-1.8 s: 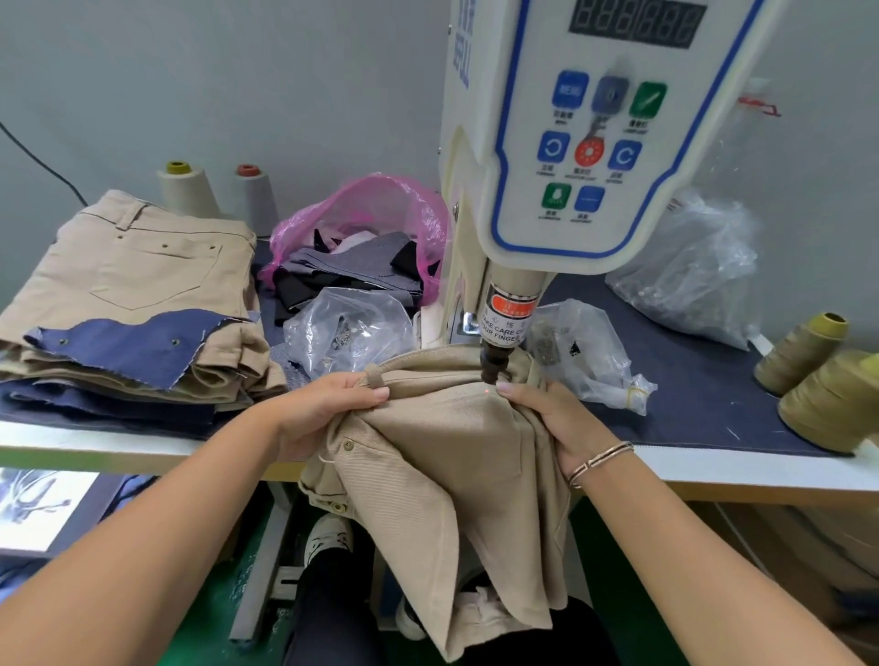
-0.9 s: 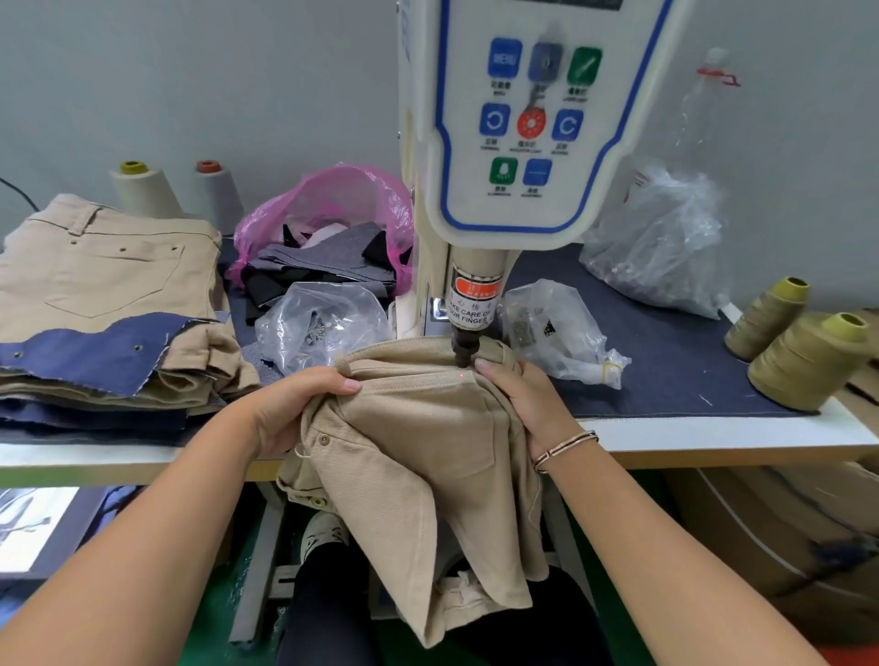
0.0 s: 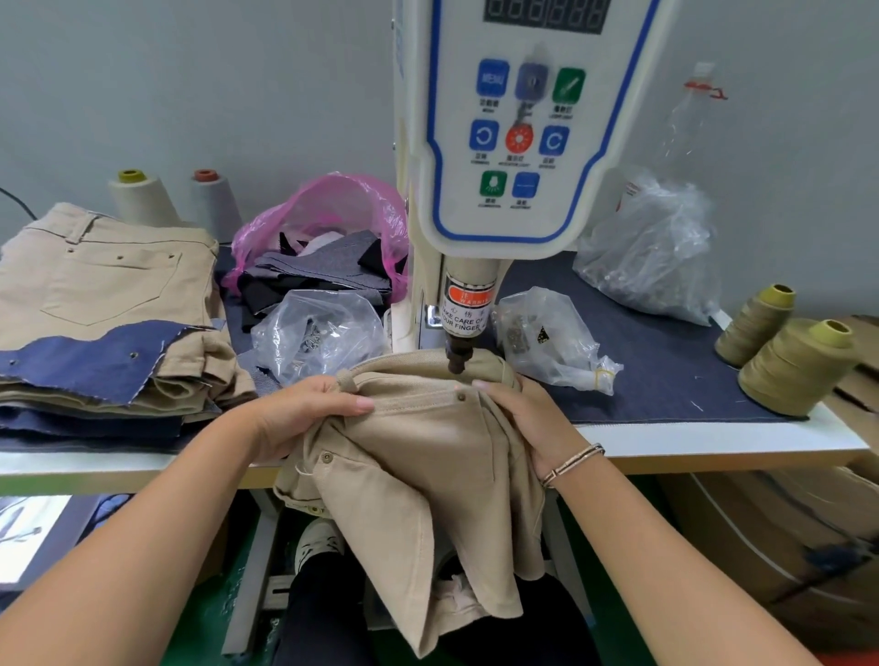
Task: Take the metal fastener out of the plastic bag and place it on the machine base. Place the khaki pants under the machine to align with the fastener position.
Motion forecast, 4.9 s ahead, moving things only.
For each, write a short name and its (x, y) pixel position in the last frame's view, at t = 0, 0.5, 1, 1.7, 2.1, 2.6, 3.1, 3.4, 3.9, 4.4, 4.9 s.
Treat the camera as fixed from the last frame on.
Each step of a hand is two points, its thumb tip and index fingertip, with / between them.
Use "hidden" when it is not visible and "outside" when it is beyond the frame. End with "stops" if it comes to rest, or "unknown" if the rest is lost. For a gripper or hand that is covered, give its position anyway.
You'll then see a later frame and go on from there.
khaki pants: (419, 478) (472, 476) (396, 507) (386, 508) (388, 508) (388, 510) (387, 513) (385, 511) (387, 512) (380, 526) (371, 515)
metal fastener cap: hidden hidden hidden hidden hidden (549, 335) (476, 362) (460, 374) (467, 367) hidden hidden
left hand: (373, 416)/(381, 421) (429, 400)/(422, 427) (412, 409)/(371, 422) (389, 402)/(384, 409) (387, 403)/(381, 414) (387, 403)/(381, 412) (388, 403)/(383, 415) (389, 402)/(385, 414) (388, 401)/(384, 415) (386, 399)/(381, 395) (374, 404)/(379, 410)
right hand: (472, 382)/(463, 370) (545, 378)/(513, 381) (566, 321)/(555, 326) (529, 350)/(540, 334) (551, 340)/(548, 338) (555, 327)/(555, 346) (477, 354)/(474, 372) (460, 366)/(453, 382) (468, 359)/(452, 370) (293, 324)/(289, 347) (321, 339)/(318, 334)

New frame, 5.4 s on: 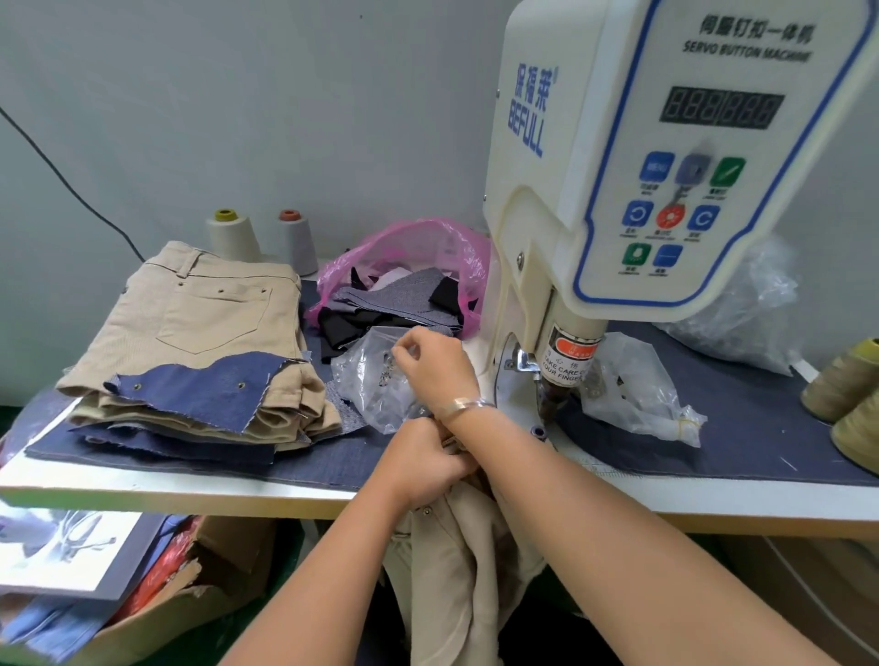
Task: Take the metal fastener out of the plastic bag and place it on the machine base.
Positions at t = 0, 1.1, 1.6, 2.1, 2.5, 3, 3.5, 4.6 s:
khaki pants: (453, 563) (454, 558) (454, 557) (444, 532) (439, 546) (438, 552) (441, 551) (464, 568)
metal fastener pin: hidden hidden hidden (442, 401) (436, 403) (439, 411) (469, 428) hidden
left hand: (471, 461)/(467, 462) (466, 455)/(449, 460) (472, 459)/(466, 461) (420, 383)/(437, 403) (432, 403)/(437, 422) (439, 412)/(445, 429) (444, 417)/(447, 438) (508, 424)/(503, 447)
right hand: (396, 347)/(393, 355) (390, 371)/(387, 368) (401, 353)/(400, 356) (443, 400)/(442, 411) (437, 406)/(442, 404) (441, 411)/(442, 415) (468, 429)/(466, 440) (509, 516)/(514, 446)

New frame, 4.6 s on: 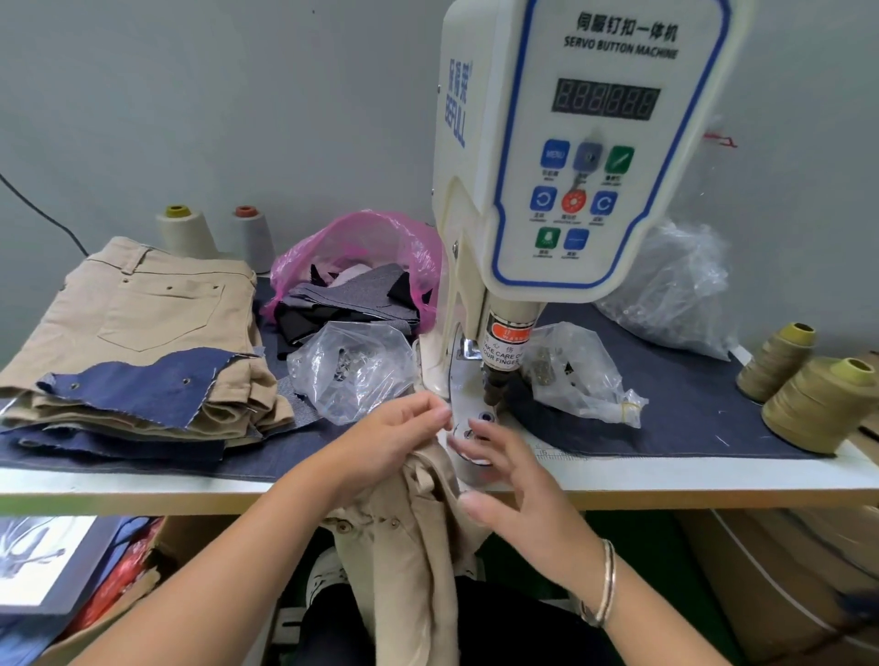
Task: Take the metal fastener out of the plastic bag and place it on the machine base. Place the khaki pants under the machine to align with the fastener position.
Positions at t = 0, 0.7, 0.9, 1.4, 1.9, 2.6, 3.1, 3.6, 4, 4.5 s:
khaki pants: (408, 549) (478, 515) (479, 506) (484, 503) (483, 507) (429, 527) stops
left hand: (452, 409)/(448, 431) (443, 447)/(444, 443) (449, 415)/(462, 408) (461, 386)/(464, 407) (460, 386)/(465, 406) (426, 397)/(394, 428) (416, 405)/(404, 429) stops
right hand: (452, 498)/(459, 430) (510, 402)/(490, 423) (509, 376)/(492, 394) (520, 378)/(501, 389) (518, 384)/(499, 395) (578, 368)/(564, 381) (566, 374)/(562, 370) (578, 381)/(564, 379) (578, 388)/(578, 389) (485, 412)/(497, 422)

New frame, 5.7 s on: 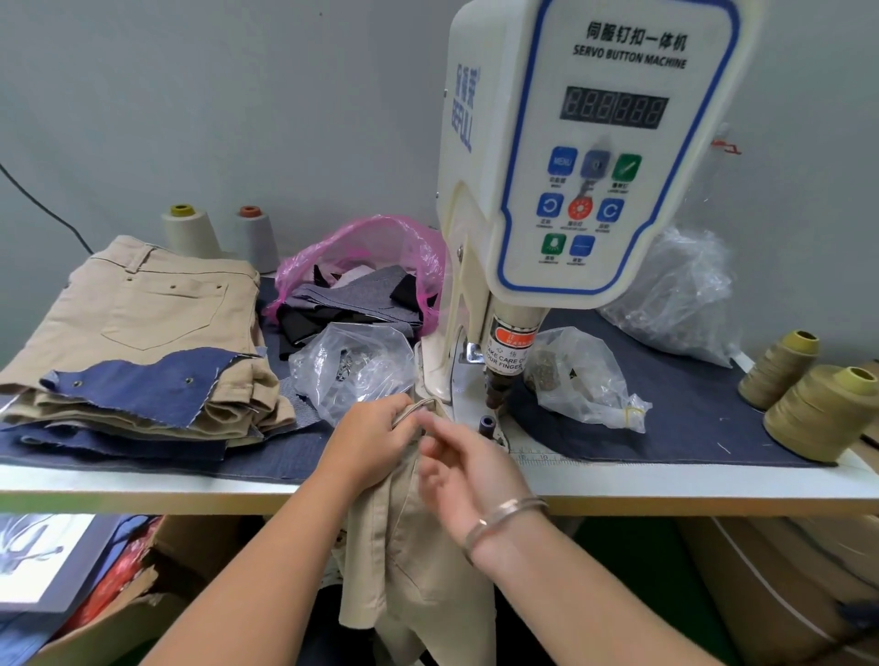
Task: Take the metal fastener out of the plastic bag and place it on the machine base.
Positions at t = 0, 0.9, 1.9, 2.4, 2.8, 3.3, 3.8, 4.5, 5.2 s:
khaki pants: (415, 549) (402, 558) (401, 561) (402, 560) (408, 546) (421, 534) (419, 534) (413, 528) (472, 504)
metal fastener pin: hidden hidden hidden hidden (343, 361) (482, 431) (487, 414) (487, 422) hidden
left hand: (416, 415)/(404, 438) (384, 448)/(372, 406) (394, 432)/(389, 423) (396, 431)/(396, 416) (411, 431)/(410, 442) (424, 415)/(407, 440) (426, 412)/(407, 435) (430, 410)/(419, 434) (443, 398)/(417, 426)
right hand: (418, 422)/(408, 422) (345, 375)/(335, 358) (344, 387)/(346, 362) (344, 379)/(346, 363) (361, 349)/(355, 355) (479, 439)/(484, 432) (485, 419)/(482, 414) (487, 479)/(495, 451) (541, 385)/(521, 390)

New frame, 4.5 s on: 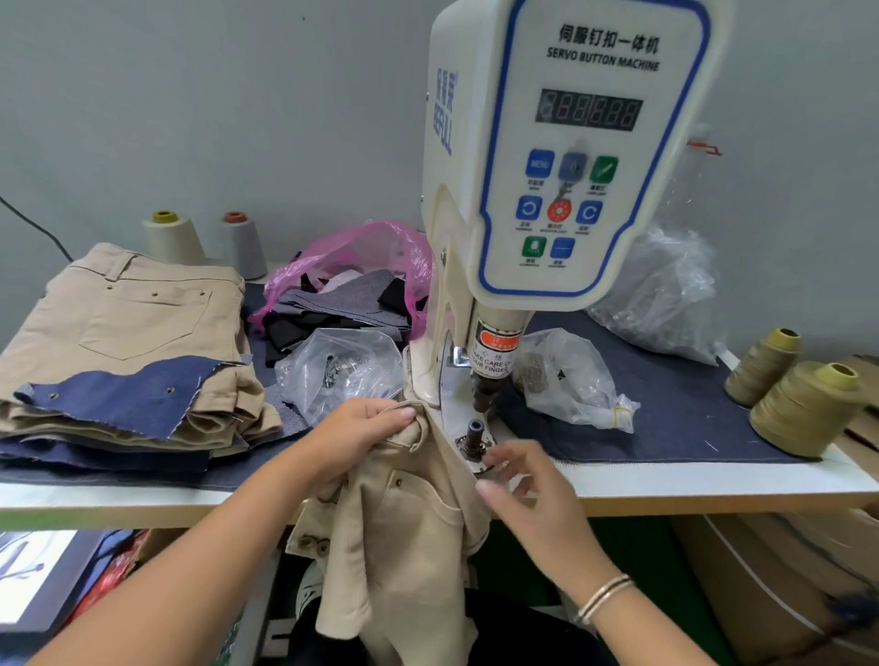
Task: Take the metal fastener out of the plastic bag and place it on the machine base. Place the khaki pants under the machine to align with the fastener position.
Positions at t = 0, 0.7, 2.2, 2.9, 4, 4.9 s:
khaki pants: (402, 536) (462, 509) (461, 505) (464, 505) (463, 508) (447, 527)
left hand: (418, 415)/(408, 439) (431, 403)/(405, 432) (433, 426)/(423, 434) (432, 427)/(438, 433) (434, 445)/(439, 440) (416, 417)/(429, 419)
right hand: (476, 484)/(484, 455) (529, 387)/(510, 393) (513, 439)/(494, 424) (507, 412)/(503, 394) (507, 419)/(496, 403) (462, 488)/(463, 488)

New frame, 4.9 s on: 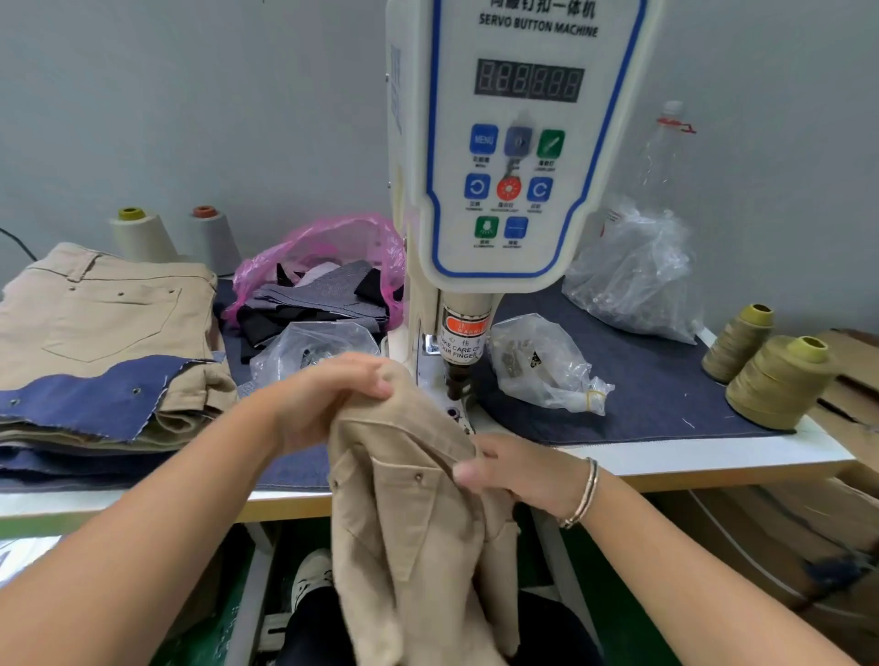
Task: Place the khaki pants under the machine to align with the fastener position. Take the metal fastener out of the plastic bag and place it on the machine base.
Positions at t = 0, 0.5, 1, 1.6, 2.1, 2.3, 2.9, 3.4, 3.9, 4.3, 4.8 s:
khaki pants: (419, 515) (449, 518) (451, 528) (443, 517) (439, 516) (440, 514) (433, 521) (428, 523) (441, 526) (357, 527) (367, 537)
metal fastener cap: hidden hidden hidden hidden hidden hidden (534, 358) (478, 393) (476, 388) (457, 400) (463, 391)
left hand: (384, 406)/(398, 408) (353, 428)/(378, 425) (420, 444)/(431, 452) (408, 429)/(397, 438) (405, 429)/(411, 436) (406, 429)/(409, 436) (404, 434)/(365, 439) (405, 463)/(380, 459) (402, 468)/(425, 450) (358, 435)/(342, 445) (362, 441)/(364, 448)
right hand: (434, 475)/(436, 476) (472, 397)/(459, 418) (471, 472)/(477, 471) (468, 414)/(464, 392) (540, 367)/(535, 371) (522, 369)/(537, 359) (537, 357)/(538, 361) (477, 395)/(486, 403) (476, 389)/(486, 397) (453, 402)/(453, 408) (455, 389)/(463, 401)

